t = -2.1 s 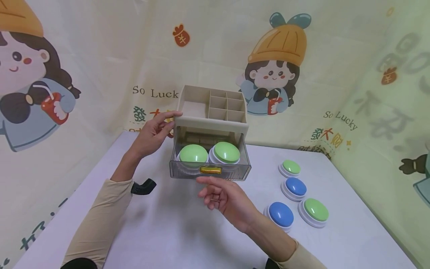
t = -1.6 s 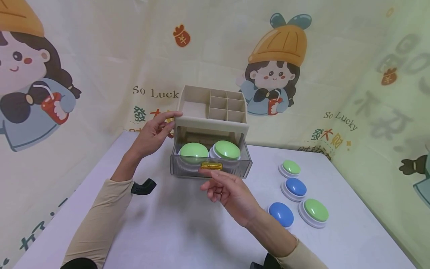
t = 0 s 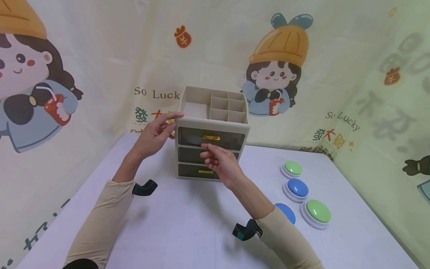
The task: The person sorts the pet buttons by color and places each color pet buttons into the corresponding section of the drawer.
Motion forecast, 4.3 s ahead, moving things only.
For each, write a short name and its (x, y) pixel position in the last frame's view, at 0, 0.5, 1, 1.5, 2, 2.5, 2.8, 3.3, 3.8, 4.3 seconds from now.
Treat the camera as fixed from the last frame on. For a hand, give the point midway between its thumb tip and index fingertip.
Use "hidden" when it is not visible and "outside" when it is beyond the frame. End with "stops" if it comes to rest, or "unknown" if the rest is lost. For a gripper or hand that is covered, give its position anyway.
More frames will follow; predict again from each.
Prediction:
translucent gray drawer with gold handle: (197, 155) (197, 155) (197, 155) (208, 156) (208, 156) (208, 167) (209, 169) (208, 171) (208, 177) (206, 180)
right hand: (203, 146) (201, 156) (202, 160) (204, 161) (206, 160) (207, 175) (207, 182) (209, 179) (208, 188) (204, 193)

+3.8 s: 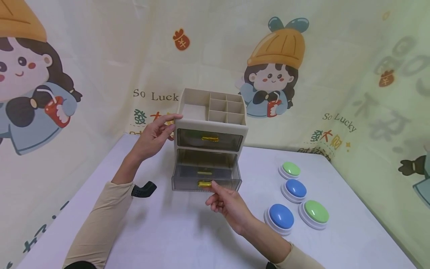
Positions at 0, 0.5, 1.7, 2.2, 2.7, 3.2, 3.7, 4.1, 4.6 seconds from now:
right hand: (207, 189) (203, 194) (226, 212) (248, 203) (274, 194) (302, 194) (319, 199) (317, 203) (314, 209)

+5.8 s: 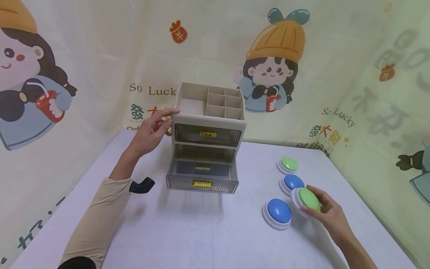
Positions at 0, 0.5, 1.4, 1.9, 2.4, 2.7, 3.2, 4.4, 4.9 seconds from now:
green pet button with white base: (306, 201) (299, 199) (284, 179) (276, 175) (264, 166) (256, 163) (242, 160) (208, 158) (197, 161)
right hand: (307, 198) (300, 197) (286, 176) (277, 172) (266, 163) (257, 159) (242, 156) (204, 156) (194, 158)

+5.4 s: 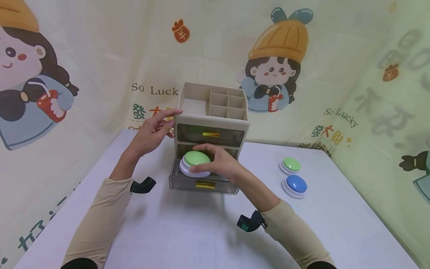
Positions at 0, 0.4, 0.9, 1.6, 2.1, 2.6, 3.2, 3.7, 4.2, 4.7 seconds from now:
right hand: (191, 160) (191, 158) (192, 156) (207, 157) (221, 158) (231, 156) (246, 154) (257, 149) (259, 149) (262, 151)

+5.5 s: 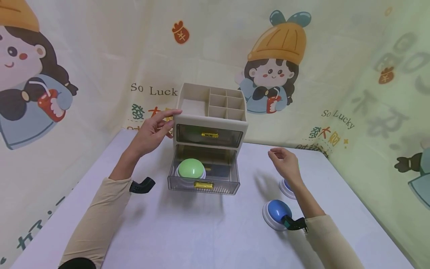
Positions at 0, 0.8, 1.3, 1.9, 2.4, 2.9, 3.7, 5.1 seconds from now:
right hand: (271, 153) (283, 157) (286, 159) (288, 161) (289, 161) (288, 162) (288, 165) (290, 161)

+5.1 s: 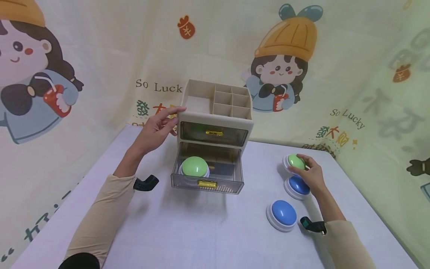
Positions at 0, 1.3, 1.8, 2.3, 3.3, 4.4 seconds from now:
green pet button with white base: (294, 164) (289, 156) (285, 156) (279, 158) (272, 158) (252, 157)
right hand: (295, 161) (291, 154) (286, 155) (280, 158) (275, 158) (252, 161)

